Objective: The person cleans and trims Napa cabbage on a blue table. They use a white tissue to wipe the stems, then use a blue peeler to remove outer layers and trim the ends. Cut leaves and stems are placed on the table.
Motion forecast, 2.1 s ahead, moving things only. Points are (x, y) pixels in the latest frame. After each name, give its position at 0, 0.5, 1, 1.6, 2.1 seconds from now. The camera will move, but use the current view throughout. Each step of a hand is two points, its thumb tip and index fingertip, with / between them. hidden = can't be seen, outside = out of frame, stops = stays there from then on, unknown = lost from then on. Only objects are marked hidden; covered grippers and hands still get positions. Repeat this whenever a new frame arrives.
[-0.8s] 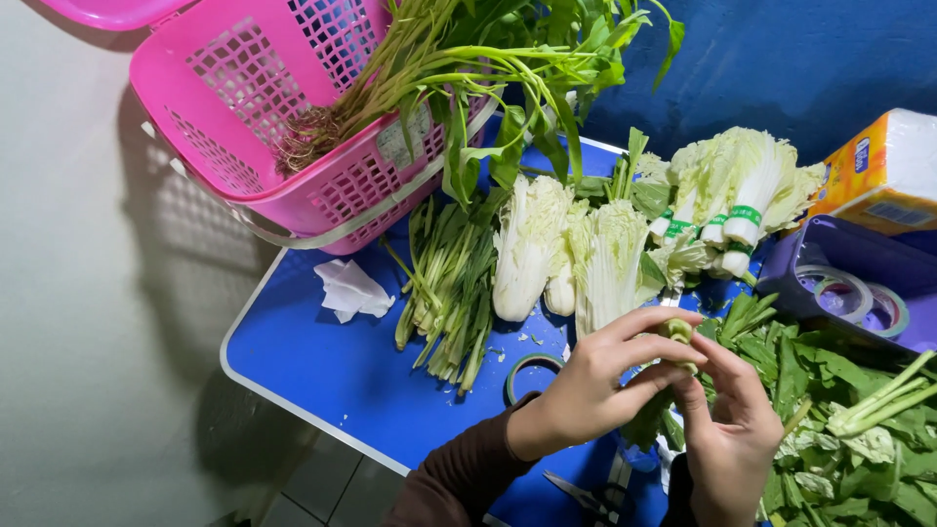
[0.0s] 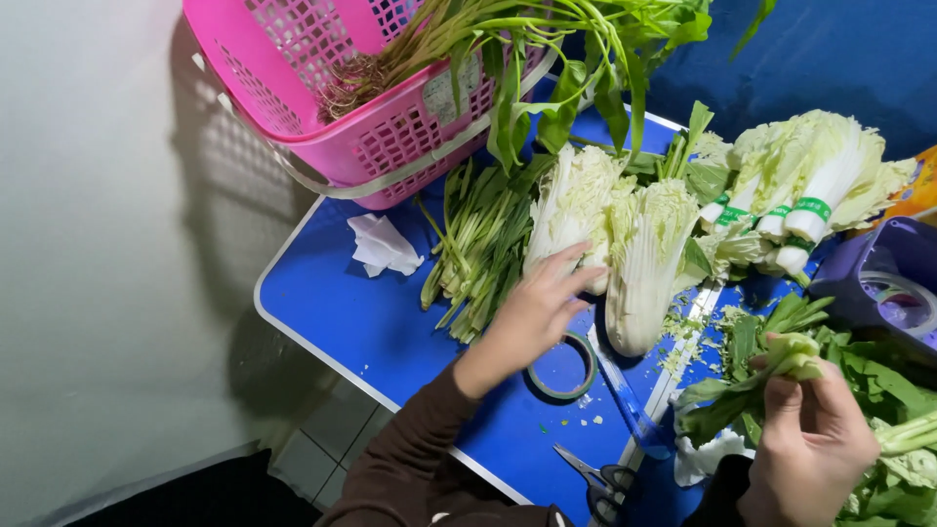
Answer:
bunch of leafy green stalks: (761, 378) (748, 369) (699, 378) (647, 374) (659, 362)
single leafy green stalk: hidden hidden (507, 309) (619, 357) hidden
left hand: (581, 301)/(600, 269) (459, 268)/(463, 255) (508, 297)/(513, 284) (633, 356)/(637, 340) (651, 370)/(657, 355)
right hand: (779, 365)/(766, 360) (765, 362)/(762, 354) (708, 375)/(702, 353) (654, 383)/(655, 354) (660, 377)/(677, 343)

